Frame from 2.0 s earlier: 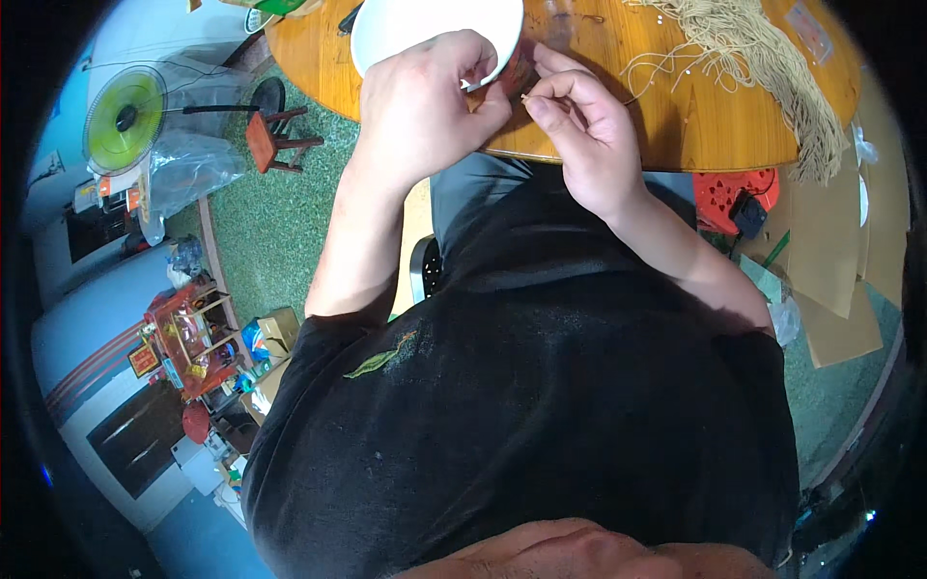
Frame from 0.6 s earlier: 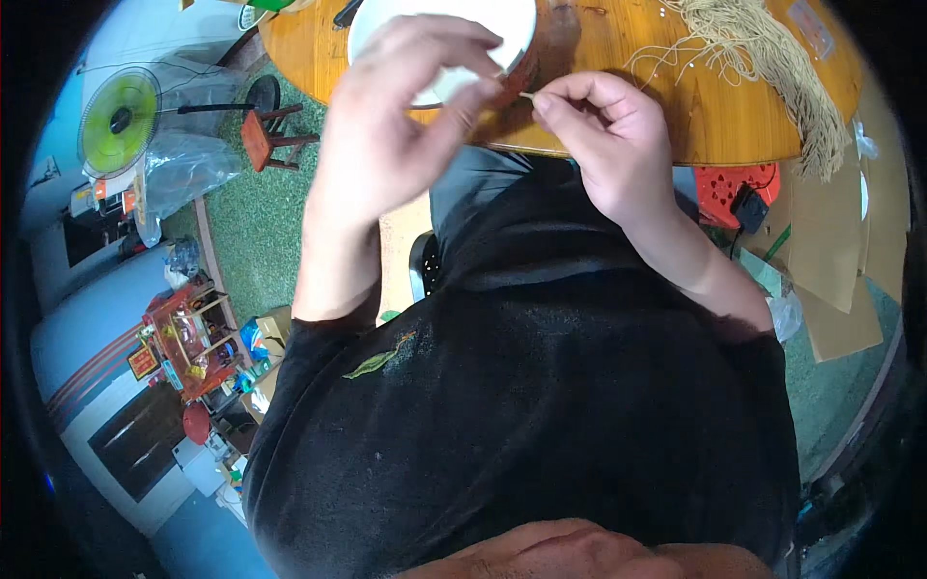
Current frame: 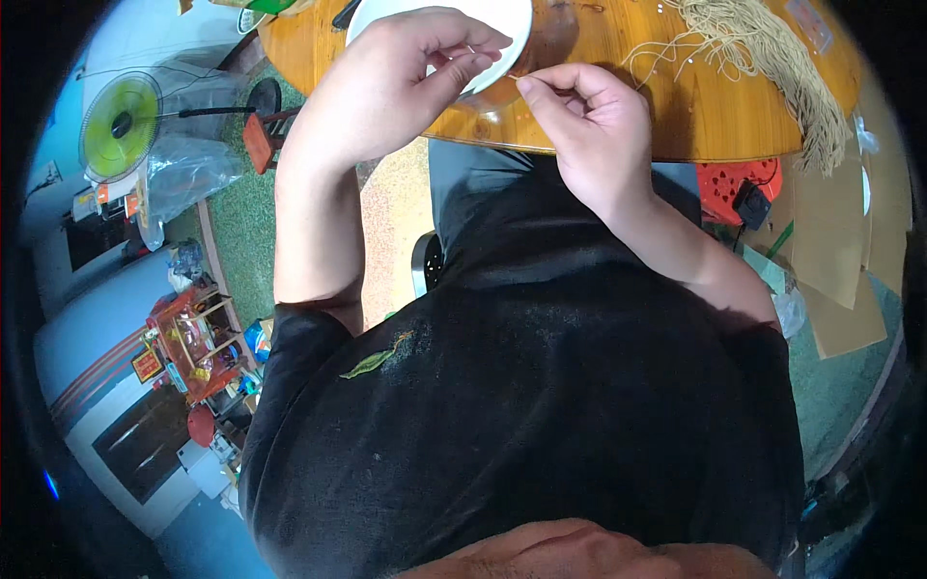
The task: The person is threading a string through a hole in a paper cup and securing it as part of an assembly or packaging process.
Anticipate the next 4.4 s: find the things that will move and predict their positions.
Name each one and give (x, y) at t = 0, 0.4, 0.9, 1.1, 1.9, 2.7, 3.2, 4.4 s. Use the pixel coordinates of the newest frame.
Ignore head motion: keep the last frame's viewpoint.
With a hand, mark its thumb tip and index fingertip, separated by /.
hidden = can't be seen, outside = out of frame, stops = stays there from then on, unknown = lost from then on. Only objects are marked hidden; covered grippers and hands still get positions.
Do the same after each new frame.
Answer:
white and orange paper cup: (439, 14) (436, 17) (435, 8) (433, 4) (455, 18) (458, 18) (460, 23) (463, 35)
beige string: (516, 78) (514, 77) (512, 82) (508, 73) (539, 125) (518, 72) (577, 59) (582, 78)
left hand: (493, 61)/(521, 35) (478, 74)/(490, 59) (484, 63)/(483, 57) (469, 51)/(467, 49) (478, 62)/(483, 51) (512, 89)/(506, 71) (519, 88)/(505, 50) (531, 114)/(530, 88)
right hand: (524, 85)/(520, 87) (514, 83)/(511, 84) (512, 96)/(512, 93) (519, 95)/(518, 91) (558, 132)/(564, 129) (530, 68)/(528, 58) (568, 96)/(583, 87) (565, 94)/(542, 95)

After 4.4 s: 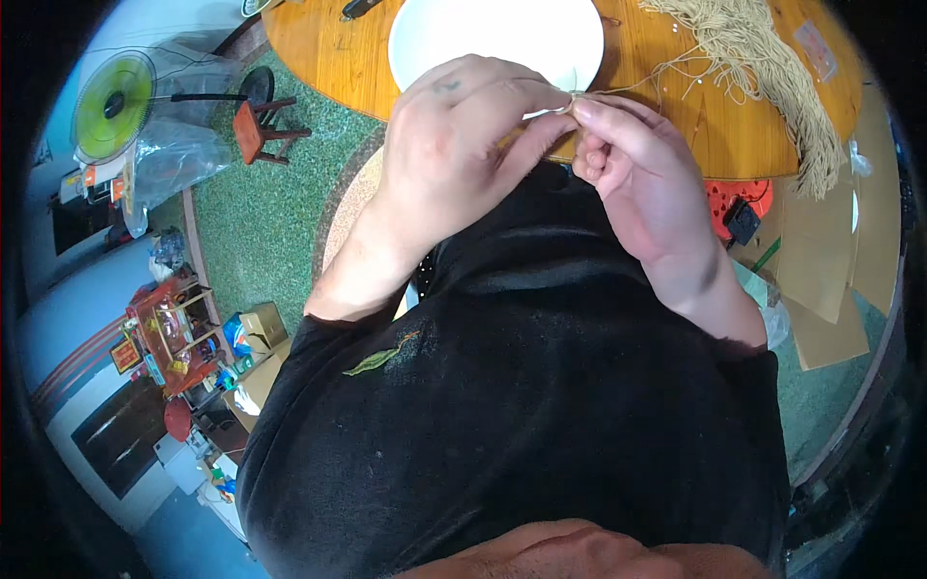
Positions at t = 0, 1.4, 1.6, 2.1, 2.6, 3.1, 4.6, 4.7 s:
white and orange paper cup: (495, 35) (495, 49) (492, 47) (487, 26) (481, 29) (477, 29) (479, 43) (480, 42)
beige string: (608, 91) (554, 104) (541, 103) (593, 79) (588, 75) (565, 71) (586, 63) (587, 63)
left hand: (554, 122)/(557, 96) (529, 166)/(538, 156) (531, 152)/(534, 141) (540, 97)/(527, 77) (540, 88)/(535, 71) (537, 82)/(532, 64) (555, 79)/(560, 52) (552, 77)/(557, 50)
right hand: (590, 105)/(565, 104) (577, 76)/(566, 67) (566, 85)/(552, 76) (579, 134)/(571, 129) (554, 137)/(554, 129) (553, 119)/(558, 116) (567, 104)/(550, 97) (568, 104)/(552, 97)

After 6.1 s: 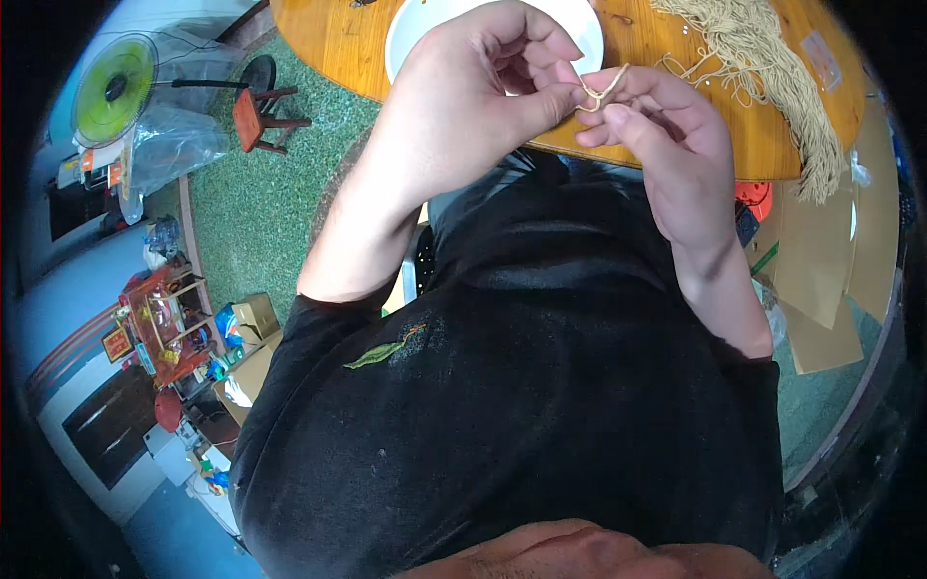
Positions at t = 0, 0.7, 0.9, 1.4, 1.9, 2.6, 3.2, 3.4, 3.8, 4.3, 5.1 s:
white and orange paper cup: (494, 29) (489, 26) (489, 27) (487, 29) (479, 33) (477, 39) (477, 36) (478, 37) (484, 34) (478, 33) (575, 23)
beige string: (608, 87) (604, 74) (603, 74) (601, 77) (601, 79) (608, 82) (625, 96) (635, 115) (636, 113) (643, 142) (653, 123)
left hand: (572, 98)/(570, 67) (582, 113)/(588, 95) (594, 116)/(595, 97) (586, 118)/(584, 94) (584, 122)/(583, 94) (576, 98)/(573, 80) (568, 99)/(564, 80) (561, 88)/(567, 75) (561, 89)/(559, 87) (543, 71)/(528, 67) (591, 143)/(597, 122)
right hand: (615, 108)/(596, 89) (606, 85)/(583, 71) (601, 90)/(579, 85) (594, 98)/(576, 90) (591, 88)/(570, 77) (590, 102)/(579, 93) (584, 96)/(592, 95) (572, 106)/(590, 109) (572, 111)/(587, 112) (582, 150)/(604, 154) (638, 126)/(643, 90)

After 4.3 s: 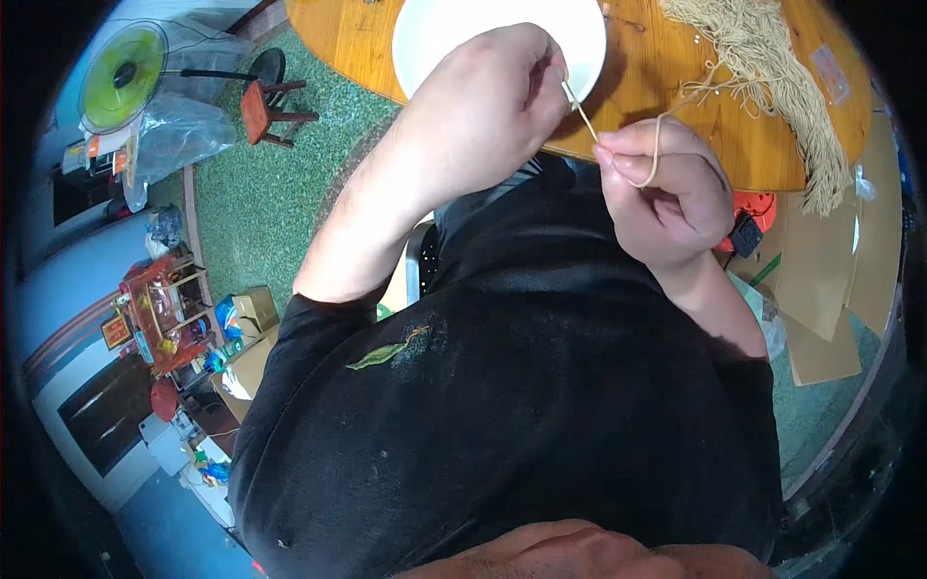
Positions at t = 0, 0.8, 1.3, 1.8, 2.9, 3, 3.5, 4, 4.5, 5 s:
white and orange paper cup: (500, 35) (596, 31) (587, 40) (542, 17) (495, 0) (495, 0) (495, 0) (495, 0) outside (493, 3)
beige string: (656, 151) (666, 132) (696, 100) (629, 54) (639, 51) (635, 52) (628, 56) (594, 47) (574, 27) (574, 32)
left hand: (561, 76)/(547, 71) (606, 149)/(612, 128) (506, 106)/(509, 90) (585, 168)/(572, 79) (615, 153)/(626, 126) (620, 162)/(628, 126) (635, 155)/(637, 144) (589, 153)/(584, 148) (545, 54)/(546, 33) (533, 49)/(548, 35)
right hand: (597, 155)/(619, 160) (652, 134)/(659, 100) (770, 97)/(775, 84) (751, 109)/(745, 116) (730, 79)/(696, 110) (722, 86)/(689, 116) (712, 92)/(678, 122) (598, 164)/(597, 126) (616, 87)/(623, 84) (588, 75)/(598, 72)

